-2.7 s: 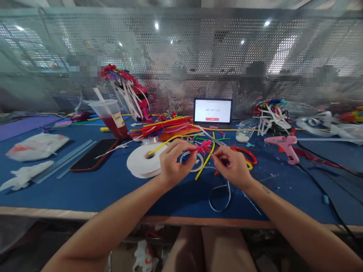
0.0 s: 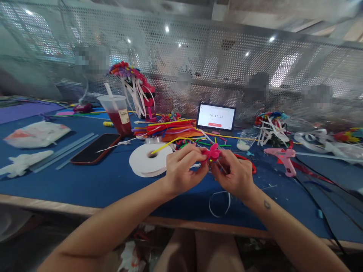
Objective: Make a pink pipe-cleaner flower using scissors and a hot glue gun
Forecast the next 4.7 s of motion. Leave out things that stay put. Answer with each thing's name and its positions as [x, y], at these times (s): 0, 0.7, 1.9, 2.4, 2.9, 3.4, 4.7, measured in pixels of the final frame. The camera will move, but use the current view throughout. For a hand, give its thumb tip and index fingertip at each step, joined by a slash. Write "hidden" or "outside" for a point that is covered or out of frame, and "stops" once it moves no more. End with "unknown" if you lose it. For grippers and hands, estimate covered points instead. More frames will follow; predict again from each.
pink pipe-cleaner flower: [212, 153] [213, 153] [218, 163] [218, 167] [218, 168] [222, 172] [212, 172]
left hand: [205, 159]/[207, 163] [206, 160]/[206, 163] [214, 174]/[216, 173] [213, 179]/[210, 185] [213, 180]/[209, 187] [204, 167]/[206, 161] [216, 168]/[210, 166]
right hand: [211, 163]/[213, 158] [213, 162]/[216, 167] [219, 171]/[221, 173] [215, 172]/[215, 170] [216, 172]/[216, 171] [222, 172]/[220, 172] [214, 169]/[212, 175]

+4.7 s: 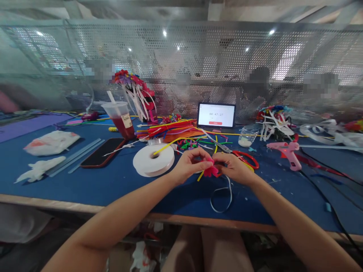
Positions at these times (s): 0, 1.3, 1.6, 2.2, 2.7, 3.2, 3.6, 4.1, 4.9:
pink pipe-cleaner flower: [211, 168] [208, 159] [207, 158] [208, 158] [206, 157] [206, 158] stops
left hand: [214, 164]/[209, 162] [216, 169]/[210, 156] [214, 168]/[209, 155] [214, 168]/[209, 153] [207, 161]/[209, 154] [209, 162]/[209, 157] stops
right hand: [213, 166]/[211, 171] [213, 165]/[208, 159] [214, 166]/[207, 159] [214, 159]/[210, 159] [213, 159]/[209, 161] [212, 160]/[209, 163] [213, 160]/[209, 163] [214, 161]/[209, 164] [214, 162]/[211, 165]

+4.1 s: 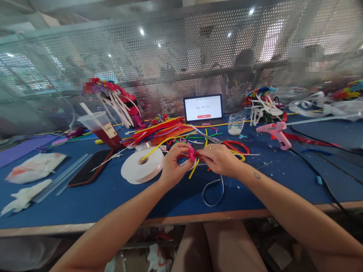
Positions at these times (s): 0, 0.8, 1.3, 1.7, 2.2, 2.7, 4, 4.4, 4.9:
pink pipe-cleaner flower: [192, 155] [193, 156] [193, 156] [193, 155] [194, 155] [196, 152] [194, 153] [194, 152] [203, 151]
left hand: [195, 158]/[194, 154] [195, 160]/[195, 154] [195, 160]/[195, 155] [195, 159]/[193, 152] [195, 159]/[194, 153] [195, 161]/[190, 162] [195, 161]/[191, 164] [194, 163]/[193, 162] [196, 156]/[195, 161]
right hand: [201, 156]/[197, 160] [200, 158]/[198, 161] [200, 157]/[197, 160] [200, 155]/[196, 157] [198, 158]/[195, 155] [201, 152]/[199, 153] [200, 156]/[200, 159] [198, 155]/[198, 156] [209, 149]/[204, 152]

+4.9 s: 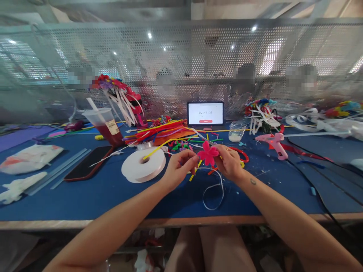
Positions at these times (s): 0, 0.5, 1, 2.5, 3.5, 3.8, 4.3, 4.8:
pink pipe-cleaner flower: [208, 154] [203, 158] [204, 159] [207, 160] stops
left hand: [200, 158]/[198, 164] [208, 168]/[208, 170] [207, 167]/[208, 169] [199, 162]/[202, 154] [195, 167]/[199, 163] [191, 168]/[199, 164] [201, 169]/[199, 161] [199, 166]/[199, 159]
right hand: [214, 153]/[208, 155] [206, 163]/[206, 162] [209, 161]/[206, 164] [209, 159]/[209, 164] [207, 161]/[206, 163] stops

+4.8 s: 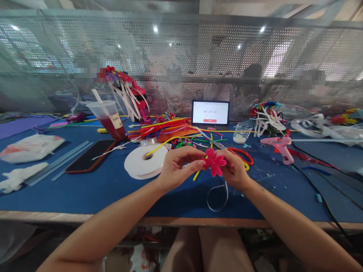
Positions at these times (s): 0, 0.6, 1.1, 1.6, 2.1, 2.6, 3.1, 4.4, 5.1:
pink pipe-cleaner flower: [214, 162] [213, 163] [213, 163] [213, 163] [213, 164] [213, 163] [213, 163] [212, 167] [211, 178]
left hand: [207, 166]/[207, 158] [207, 163]/[202, 162] [209, 164]/[205, 164] [210, 170]/[209, 165] [207, 168]/[209, 167] [208, 169]/[208, 162] [207, 169]/[208, 164] [200, 168]/[208, 164] [206, 172]/[216, 170]
right hand: [216, 162]/[214, 166] [214, 163]/[215, 168] [214, 162]/[213, 167] [214, 162]/[213, 167] [214, 163]/[214, 168] [215, 162]/[213, 167] [214, 162]/[214, 168] [213, 166]/[210, 170] [213, 175]/[210, 183]

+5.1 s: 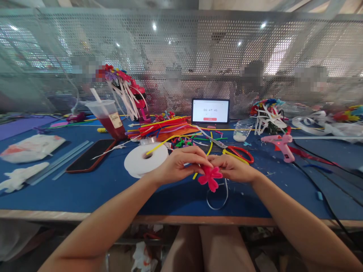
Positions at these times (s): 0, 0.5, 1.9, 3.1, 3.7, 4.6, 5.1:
pink pipe-cleaner flower: [210, 177] [208, 181] [212, 156] stops
left hand: [205, 170]/[215, 169] [205, 170]/[210, 173] [203, 158]/[202, 152] [215, 173]/[211, 172] [211, 169]/[210, 173] [205, 164]/[208, 159] [207, 163]/[207, 157]
right hand: [212, 174]/[209, 181] [210, 177]/[209, 184] [214, 155]/[211, 157] [219, 158]/[214, 159] stops

